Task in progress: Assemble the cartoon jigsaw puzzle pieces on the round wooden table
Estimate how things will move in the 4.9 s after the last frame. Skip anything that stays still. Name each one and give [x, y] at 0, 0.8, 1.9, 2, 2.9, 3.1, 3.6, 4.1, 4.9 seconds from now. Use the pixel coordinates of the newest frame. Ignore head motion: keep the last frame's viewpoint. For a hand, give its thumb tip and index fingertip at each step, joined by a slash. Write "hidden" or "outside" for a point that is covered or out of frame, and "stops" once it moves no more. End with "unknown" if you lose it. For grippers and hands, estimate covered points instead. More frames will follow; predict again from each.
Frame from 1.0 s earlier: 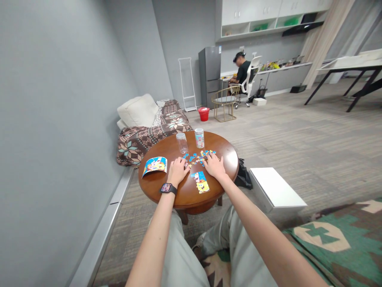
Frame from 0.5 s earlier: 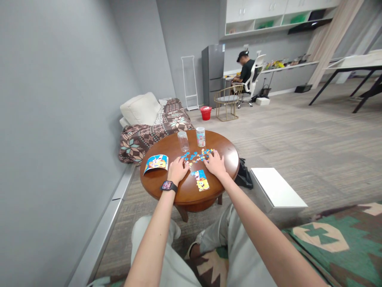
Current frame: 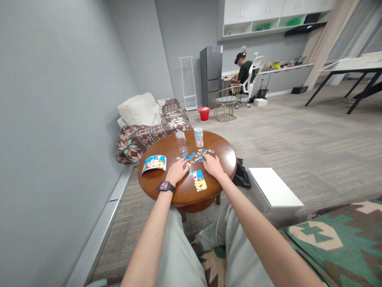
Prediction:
right hand: [204, 161]/[201, 157] [203, 163]/[201, 156] [210, 164]/[203, 157] [210, 165]/[203, 157] [214, 162]/[211, 156] [212, 162]/[209, 157] [209, 164]/[204, 160] [206, 165]/[198, 165] [205, 164]/[199, 163]

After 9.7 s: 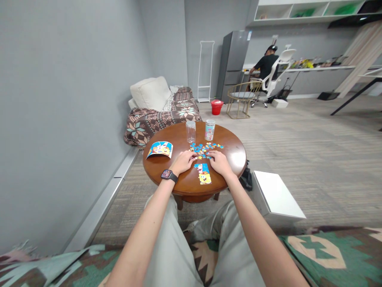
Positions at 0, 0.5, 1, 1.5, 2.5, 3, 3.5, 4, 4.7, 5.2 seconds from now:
left hand: [194, 159]/[197, 157] [193, 158]/[197, 157] [193, 157]/[197, 155] [195, 158]/[196, 159] [192, 151]/[185, 156] stops

